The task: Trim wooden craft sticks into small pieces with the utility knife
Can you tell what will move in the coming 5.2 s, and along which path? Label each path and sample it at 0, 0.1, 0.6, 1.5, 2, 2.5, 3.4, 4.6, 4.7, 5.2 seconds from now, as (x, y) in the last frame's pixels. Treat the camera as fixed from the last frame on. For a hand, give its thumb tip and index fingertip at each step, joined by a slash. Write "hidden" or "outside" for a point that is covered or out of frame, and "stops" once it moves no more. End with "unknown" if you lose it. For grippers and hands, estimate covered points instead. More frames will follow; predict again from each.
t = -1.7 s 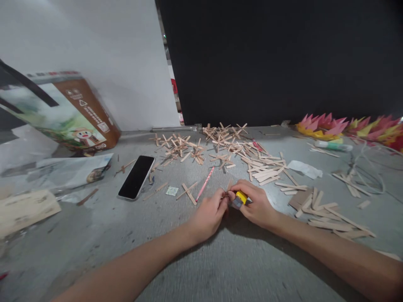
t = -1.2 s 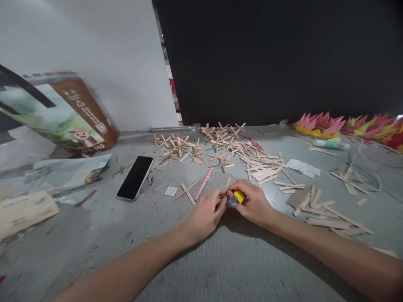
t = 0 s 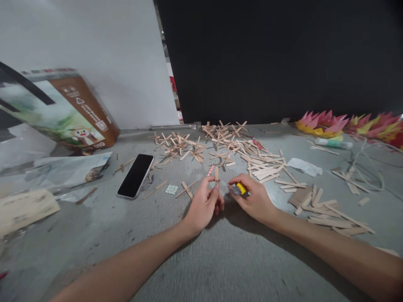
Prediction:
yellow and black utility knife: (241, 190) (239, 187) (238, 185) (245, 204) (246, 207) (251, 219) (250, 219) (246, 221) stops
left hand: (221, 184)/(220, 183) (220, 184)/(218, 182) (220, 184)/(215, 187) (220, 185)/(216, 191) (221, 186)/(216, 192) (220, 188)/(218, 194) (222, 189)/(219, 192) (223, 189)/(227, 186) (223, 189)/(227, 186) (222, 187)/(220, 191)
right hand: (232, 189)/(231, 186) (231, 191)/(229, 185) (232, 187)/(227, 181) (229, 192)/(233, 205) (229, 193)/(233, 204) (227, 195)/(230, 205) (224, 193)/(227, 203) (226, 196)/(228, 210) (226, 197)/(228, 210) (224, 193)/(228, 206)

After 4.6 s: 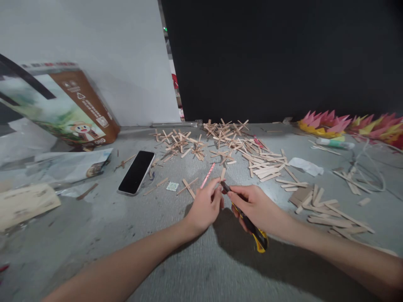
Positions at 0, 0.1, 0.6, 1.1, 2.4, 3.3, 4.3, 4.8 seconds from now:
yellow and black utility knife: (246, 218) (246, 218) (245, 216) (252, 209) (252, 210) (255, 206) (259, 212) (258, 215)
left hand: (224, 186)/(228, 184) (224, 186)/(228, 183) (223, 185)/(221, 189) (222, 184)/(222, 188) (222, 184)/(222, 189) (225, 186)/(226, 190) (224, 188)/(222, 191) (224, 188)/(223, 191)
right hand: (227, 193)/(229, 207) (227, 194)/(229, 207) (225, 191)/(229, 204) (228, 190)/(229, 198) (227, 191)/(228, 199) (233, 190)/(242, 201) (232, 194)/(235, 200) (234, 195)/(232, 201)

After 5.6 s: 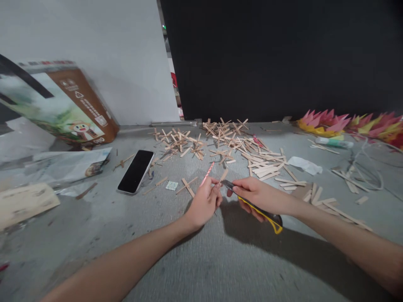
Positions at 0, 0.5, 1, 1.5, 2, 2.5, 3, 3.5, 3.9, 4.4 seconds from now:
yellow and black utility knife: (254, 207) (247, 195) (240, 191) (241, 189) (240, 186) (236, 189) (241, 184) (254, 214) stops
left hand: (221, 184)/(220, 189) (222, 183)/(220, 188) (224, 188)/(225, 190) (224, 193)/(227, 191) (223, 197)/(227, 192) (222, 199)/(226, 191) (224, 189)/(222, 187) (224, 188)/(224, 183) (222, 190)/(223, 183) (223, 186)/(223, 187)
right hand: (231, 191)/(236, 200) (234, 189)/(242, 199) (230, 188)/(223, 181) (229, 187)/(225, 185) (229, 186)/(227, 186) (233, 189)/(229, 185) (229, 183)/(230, 177) (229, 192)/(229, 199) stops

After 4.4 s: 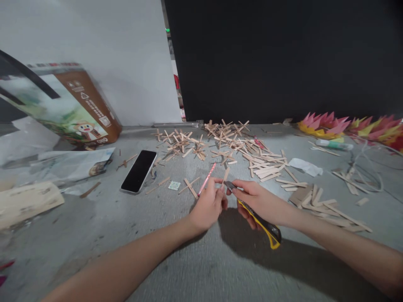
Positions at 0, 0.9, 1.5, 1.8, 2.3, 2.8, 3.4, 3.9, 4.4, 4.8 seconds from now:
yellow and black utility knife: (254, 216) (239, 187) (237, 183) (242, 189) (242, 187) (237, 187) (232, 190) (234, 194) (231, 193) (235, 176)
left hand: (225, 186)/(225, 187) (227, 186)/(226, 188) (226, 185)/(225, 187) (226, 191)/(228, 188) (226, 191)/(228, 190) (224, 195)/(227, 188) (223, 198)/(227, 190) (221, 181)/(225, 181) (218, 177)/(220, 183) (224, 186)/(224, 190)
right hand: (229, 191)/(231, 199) (237, 190)/(234, 196) (242, 188)/(229, 181) (233, 187)/(223, 181) (229, 186)/(226, 187) (228, 185)/(227, 186) (235, 191)/(228, 187) (232, 191)/(223, 188) (231, 193)/(228, 190) (241, 180)/(234, 176)

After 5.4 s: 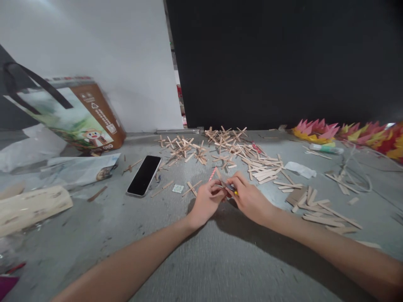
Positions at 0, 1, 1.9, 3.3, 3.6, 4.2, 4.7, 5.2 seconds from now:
yellow and black utility knife: (233, 191) (247, 178) (245, 181) (236, 187) (236, 187) (236, 188) stops
left hand: (229, 192)/(227, 190) (228, 192)/(233, 196) (223, 181)/(222, 189) (224, 182)/(224, 192) (226, 182)/(224, 192) (226, 182)/(224, 193) (229, 192)/(226, 199) (227, 195)/(225, 201)
right hand: (230, 189)/(227, 187) (231, 187)/(237, 184) (233, 189)/(235, 190) (238, 191)/(228, 181) (238, 191)/(227, 182) (238, 190)/(227, 183) (239, 191)/(229, 187) (240, 191)/(230, 187)

